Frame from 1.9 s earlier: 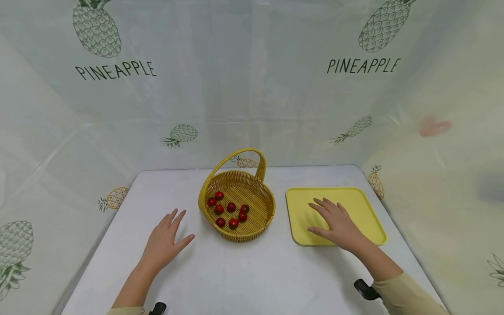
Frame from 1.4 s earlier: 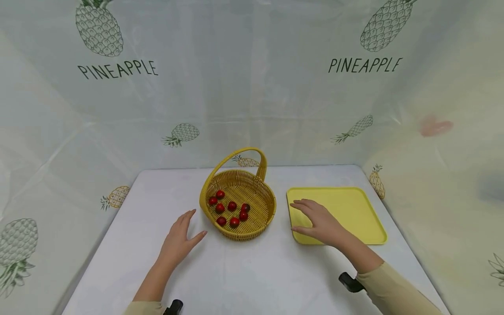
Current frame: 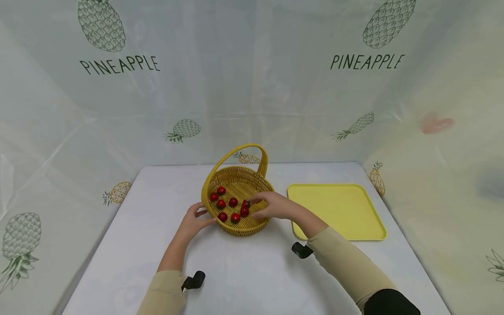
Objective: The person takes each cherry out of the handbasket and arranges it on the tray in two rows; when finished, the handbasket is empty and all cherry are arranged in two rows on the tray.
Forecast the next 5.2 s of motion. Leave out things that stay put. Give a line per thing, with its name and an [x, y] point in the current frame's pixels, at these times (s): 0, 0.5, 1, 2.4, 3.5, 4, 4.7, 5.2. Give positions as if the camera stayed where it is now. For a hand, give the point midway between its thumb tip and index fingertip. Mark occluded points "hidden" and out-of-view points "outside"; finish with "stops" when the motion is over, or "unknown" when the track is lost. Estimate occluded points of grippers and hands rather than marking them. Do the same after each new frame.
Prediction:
left hand: [212, 214] [214, 215] [212, 215] [203, 199] [205, 194] stops
right hand: [249, 212] [242, 213] [240, 212] [237, 216] [235, 219] [236, 220] [236, 222] [238, 216]

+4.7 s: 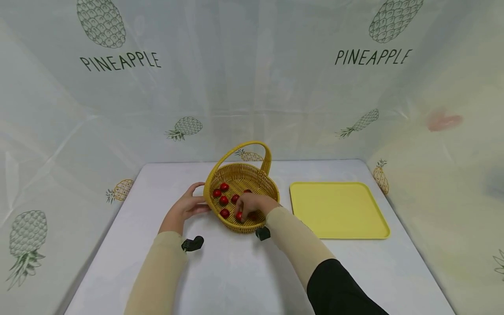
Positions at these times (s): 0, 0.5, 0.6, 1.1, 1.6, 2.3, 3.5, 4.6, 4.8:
red cherry: [239, 216] [241, 210] [242, 209] [249, 206] [262, 202] [285, 195] [301, 194] stops
right hand: [238, 221] [240, 214] [241, 214] [247, 211] [262, 206] [284, 198] [301, 197] stops

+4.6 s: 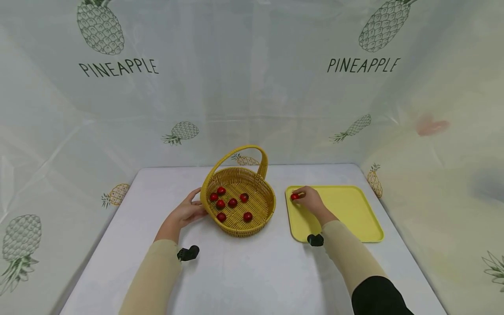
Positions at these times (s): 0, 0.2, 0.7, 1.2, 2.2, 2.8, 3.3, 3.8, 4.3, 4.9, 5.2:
right hand: [296, 200] [296, 199] [296, 197] [289, 191] [257, 199] [251, 210] [248, 214] [245, 218] stops

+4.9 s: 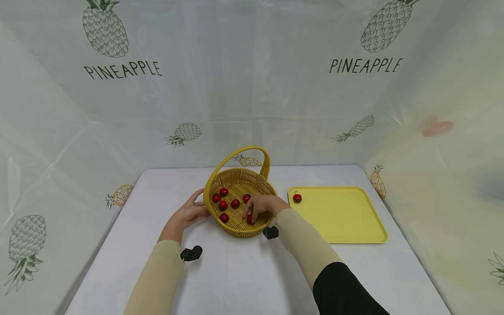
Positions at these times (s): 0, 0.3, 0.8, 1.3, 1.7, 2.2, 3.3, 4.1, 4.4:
red cherry: [250, 218] [252, 215] [259, 208] [266, 205] [275, 202] [287, 202] [306, 201] [311, 199] [311, 198]
right hand: [249, 222] [250, 219] [257, 212] [264, 209] [273, 207] [286, 208] [306, 204] [312, 201] [312, 200]

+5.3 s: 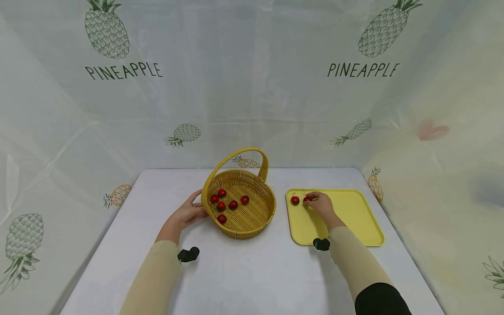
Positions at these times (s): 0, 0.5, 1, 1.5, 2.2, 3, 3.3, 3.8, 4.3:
right hand: [308, 201] [309, 201] [309, 202] [308, 200] [290, 191] [257, 195] [251, 197] [247, 199] [245, 200]

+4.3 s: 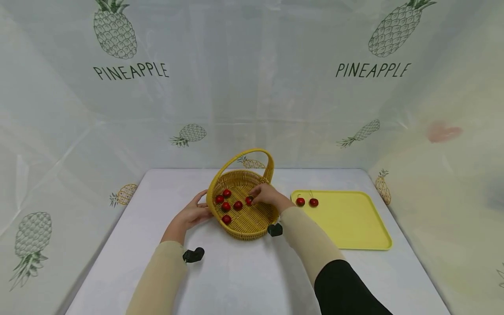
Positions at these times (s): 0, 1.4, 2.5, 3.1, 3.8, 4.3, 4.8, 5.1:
red cherry: [250, 200] [250, 202] [255, 200] [268, 203] [286, 203] [297, 200] [309, 198] [317, 198]
right hand: [250, 201] [248, 205] [254, 204] [266, 207] [284, 208] [296, 204] [310, 201] [318, 201]

